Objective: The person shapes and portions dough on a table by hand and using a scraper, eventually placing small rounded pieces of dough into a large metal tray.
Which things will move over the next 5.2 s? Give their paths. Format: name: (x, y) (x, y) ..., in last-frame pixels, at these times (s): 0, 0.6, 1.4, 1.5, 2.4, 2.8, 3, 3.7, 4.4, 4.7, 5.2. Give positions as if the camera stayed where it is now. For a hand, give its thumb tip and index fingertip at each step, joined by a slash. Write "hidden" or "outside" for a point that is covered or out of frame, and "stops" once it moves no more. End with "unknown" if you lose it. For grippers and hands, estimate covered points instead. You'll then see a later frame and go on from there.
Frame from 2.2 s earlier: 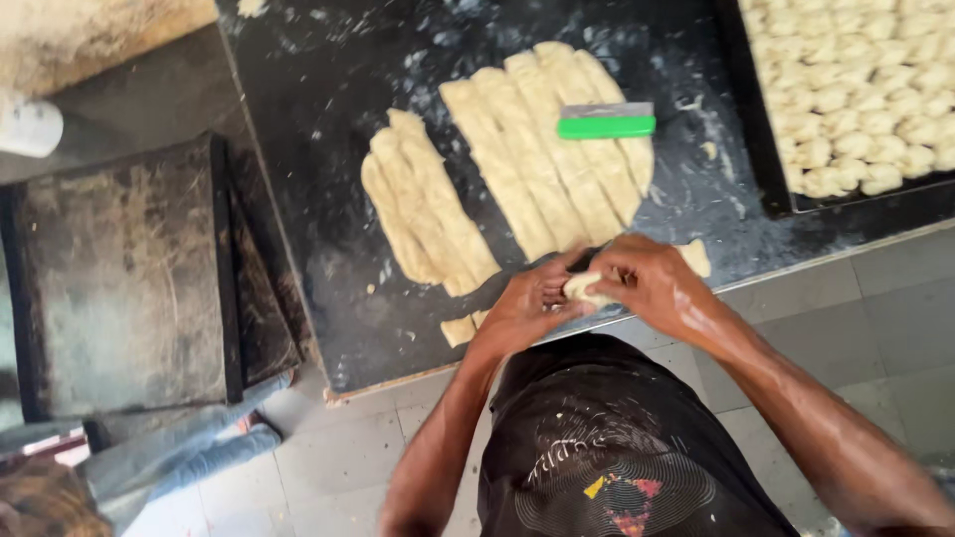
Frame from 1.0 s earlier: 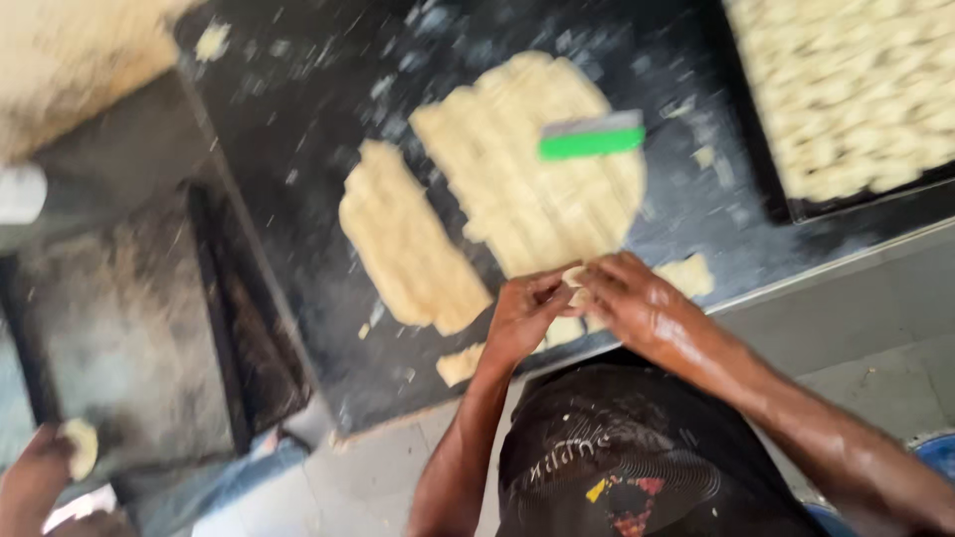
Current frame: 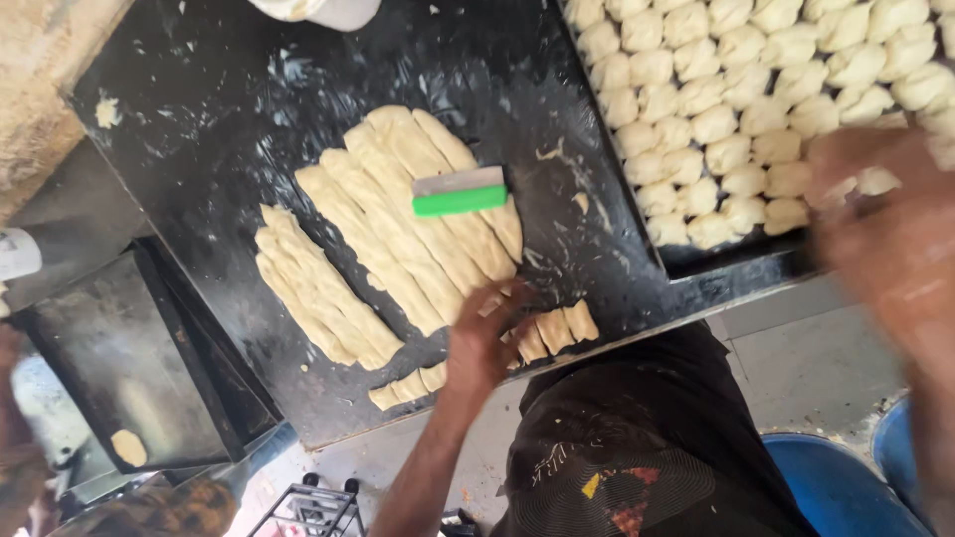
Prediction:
small dough piece: (579, 321) (579, 321) hidden hidden (518, 326) (492, 308) (490, 338) (503, 380) (501, 346) (552, 316) (861, 178)
small dough piece: (500, 309) (474, 327) (514, 372) (530, 364) hidden hidden hidden hidden hidden hidden hidden
left hand: (534, 318)/(533, 292) (475, 342)/(479, 308) (517, 377)/(525, 346) (528, 362)/(543, 337) (521, 339)/(523, 312) (471, 330)/(485, 313) (460, 359)/(469, 326) (480, 414)/(486, 379) (485, 365)/(485, 341) (536, 324)/(546, 297) (699, 260)/(742, 221)
right hand: (839, 189)/(828, 147) (527, 320)/(523, 298) (531, 388)/(524, 372) (541, 396)/(535, 370) unknown

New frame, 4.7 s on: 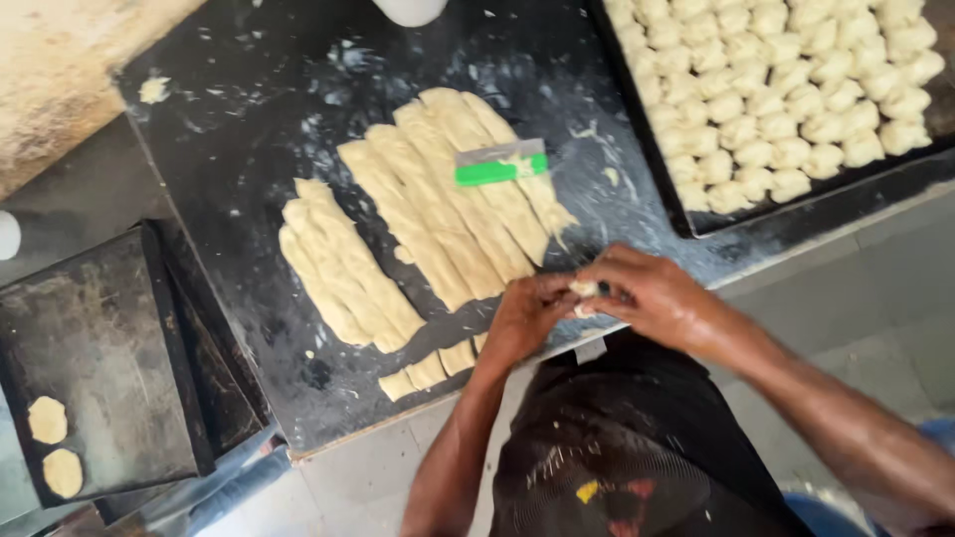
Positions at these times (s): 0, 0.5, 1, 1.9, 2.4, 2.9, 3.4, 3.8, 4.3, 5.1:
small dough piece: (586, 292) (885, 144) hidden hidden hidden hidden hidden hidden hidden hidden
small dough piece: hidden hidden (553, 304) (530, 303) (533, 339) (568, 341) (813, 232) (953, 105) hidden hidden
small dough piece: (483, 343) (483, 343) (483, 343) (483, 343) (483, 343) (483, 343) (483, 343) (483, 343) (501, 325) (556, 349)
left hand: (578, 286)/(585, 264) (734, 206)/(773, 162) (570, 313)/(573, 282) (526, 316)/(523, 291) (525, 356)/(539, 322) (560, 349)/(561, 325) (741, 265)/(770, 232) (551, 255)/(559, 232) (503, 325)/(506, 308) (548, 366)/(549, 323)
right hand: (596, 307)/(579, 255) (888, 158)/(899, 147) outside (606, 329)/(588, 313) (557, 363)/(528, 341) (573, 347)/(570, 332) (838, 235)/(844, 216) outside (616, 241)/(605, 230) (551, 361)/(544, 339)

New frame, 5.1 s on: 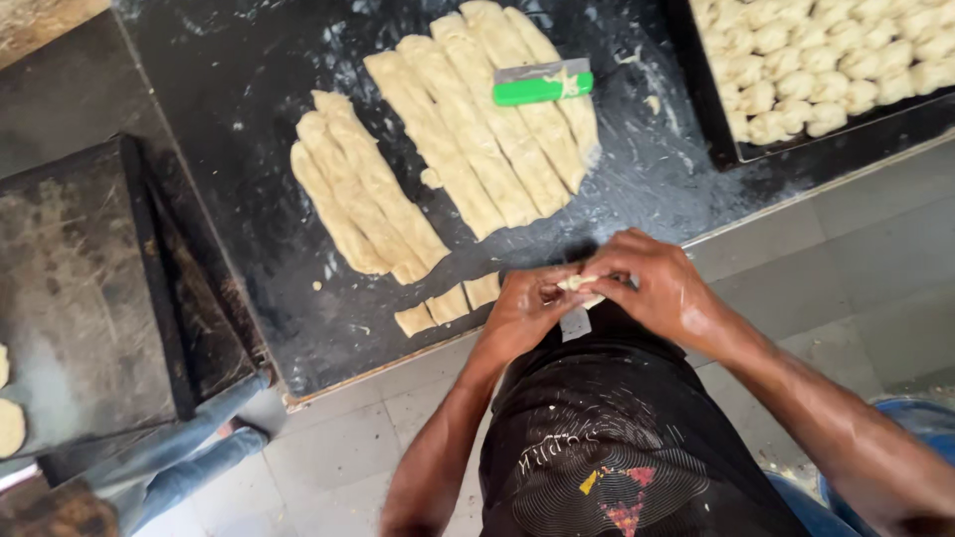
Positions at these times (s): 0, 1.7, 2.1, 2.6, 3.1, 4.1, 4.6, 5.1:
small dough piece: (482, 291) hidden (494, 276) (531, 262) (564, 288) (640, 181) outside hidden
left hand: (581, 296)/(580, 252) (480, 240)/(472, 221) (501, 278)/(511, 252) (536, 275)/(524, 253) (570, 305)/(576, 266) (647, 171)/(642, 157) outside (481, 265)/(474, 244)
right hand: (590, 286)/(583, 262) outside (710, 71)/(696, 57) (629, 248)/(603, 231) (592, 309)/(575, 287) (671, 165)/(659, 144) outside outside

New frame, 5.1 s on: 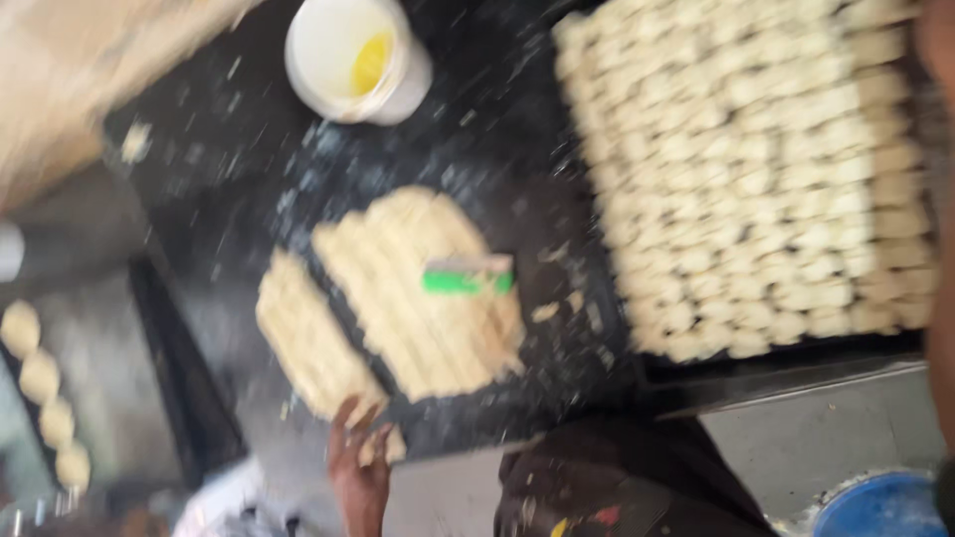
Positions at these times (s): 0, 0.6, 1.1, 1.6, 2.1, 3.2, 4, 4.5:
small dough piece: (391, 445) (383, 435) (463, 462) (462, 468) (503, 381) hidden hidden hidden
small dough piece: (352, 437) (352, 437) (352, 437) (352, 437) (352, 437) (352, 437) (401, 461) (464, 474)
left hand: (381, 425)/(376, 404) (377, 468)/(367, 433) (443, 490)/(451, 459) (436, 510)/(444, 502) (490, 416)/(489, 386) (344, 424)/(336, 409) (396, 472)/(405, 444) (462, 493)/(472, 456)
right hand: (921, 5)/(896, 3) (498, 356)/(490, 343) (461, 493)/(458, 469) (458, 506)/(447, 481) (518, 453)/(495, 406) (886, 21)/(885, 6) (529, 401)/(523, 394) (465, 485)/(457, 467)

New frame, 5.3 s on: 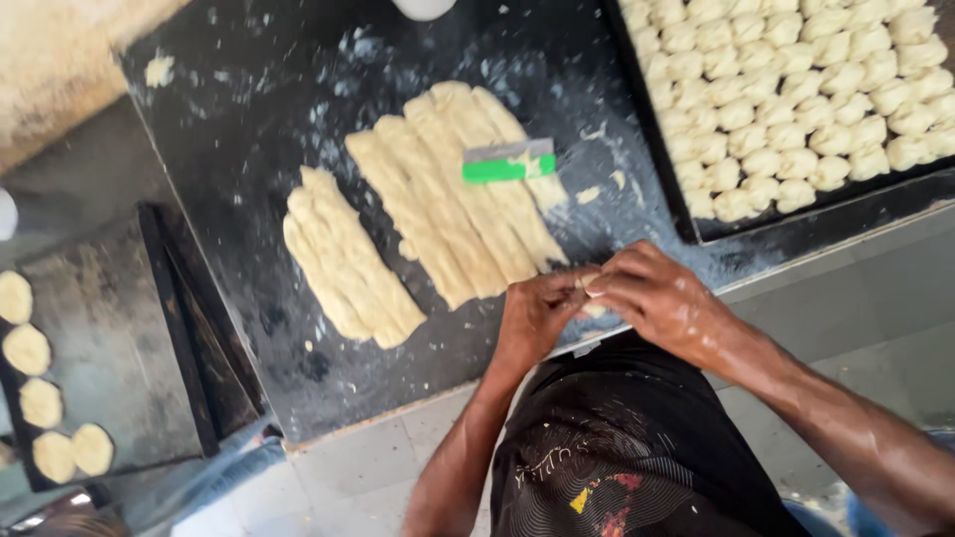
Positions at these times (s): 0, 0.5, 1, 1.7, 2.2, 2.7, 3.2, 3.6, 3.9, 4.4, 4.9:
green-handled dough scraper: (509, 161) (509, 161) (509, 161) (509, 161) (509, 161) (509, 161) (509, 161) (509, 161) (509, 161) (509, 161) (456, 163)
small dough piece: (592, 292) outside hidden hidden hidden hidden hidden hidden hidden hidden hidden
long dough strip: (407, 219) (407, 219) (407, 219) (416, 252) (473, 339) (489, 376) (512, 353) (500, 364) (474, 380) (454, 399) (426, 407)
left hand: (584, 294)/(590, 270) (706, 116)/(714, 75) (430, 300)/(432, 286) (290, 444)/(295, 424) (425, 346)/(389, 298) (462, 435)/(401, 383) (567, 362)/(548, 319) (448, 406)/(427, 382) (386, 433)/(371, 411) (337, 460)/(315, 427) (300, 457)/(298, 433)
right hand: (608, 309)/(596, 282) outside outside (353, 219)/(358, 183) (500, 387)/(439, 324) (590, 377)/(564, 340) (624, 351)/(624, 295) (504, 448)/(505, 352) (405, 483)/(403, 403) (326, 527)/(313, 456) (426, 231)/(407, 212)

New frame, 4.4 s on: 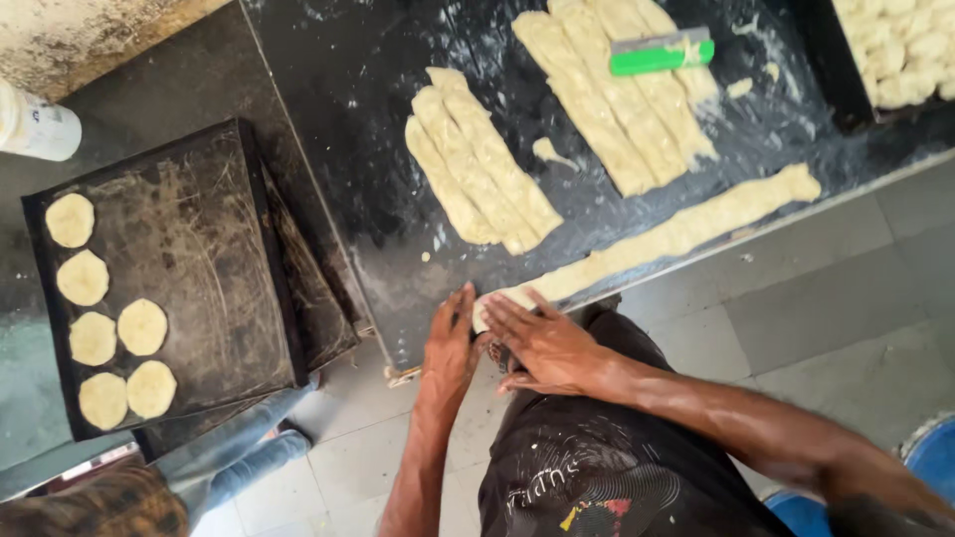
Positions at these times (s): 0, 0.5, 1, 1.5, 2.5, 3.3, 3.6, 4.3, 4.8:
green-handled dough scraper: (661, 52) (630, 23) (494, 242) (506, 255) (720, 160) (839, 118) (745, 66) (626, 75) (626, 75)
long dough strip: (645, 248) (620, 251) (620, 251) (620, 251) hidden hidden hidden hidden hidden
small dough piece: hidden hidden hidden (454, 313) (521, 301) (574, 253) (606, 239) (572, 228) (585, 130)
left hand: (489, 337)/(473, 294) (448, 333)/(453, 300) (445, 359)/(414, 325) (449, 327)/(453, 304) (525, 306)/(513, 289) (580, 265)/(561, 247) (613, 250)/(597, 231) (575, 236)/(564, 221) (591, 128)/(576, 113)
right hand: (501, 391)/(487, 310) (639, 53)/(625, 29) (468, 253)/(470, 223) (488, 264)/(480, 237) (689, 168)/(702, 135) (820, 106)/(843, 65) (741, 71)/(753, 22) (824, 158)/(827, 140) (602, 195)/(583, 176)

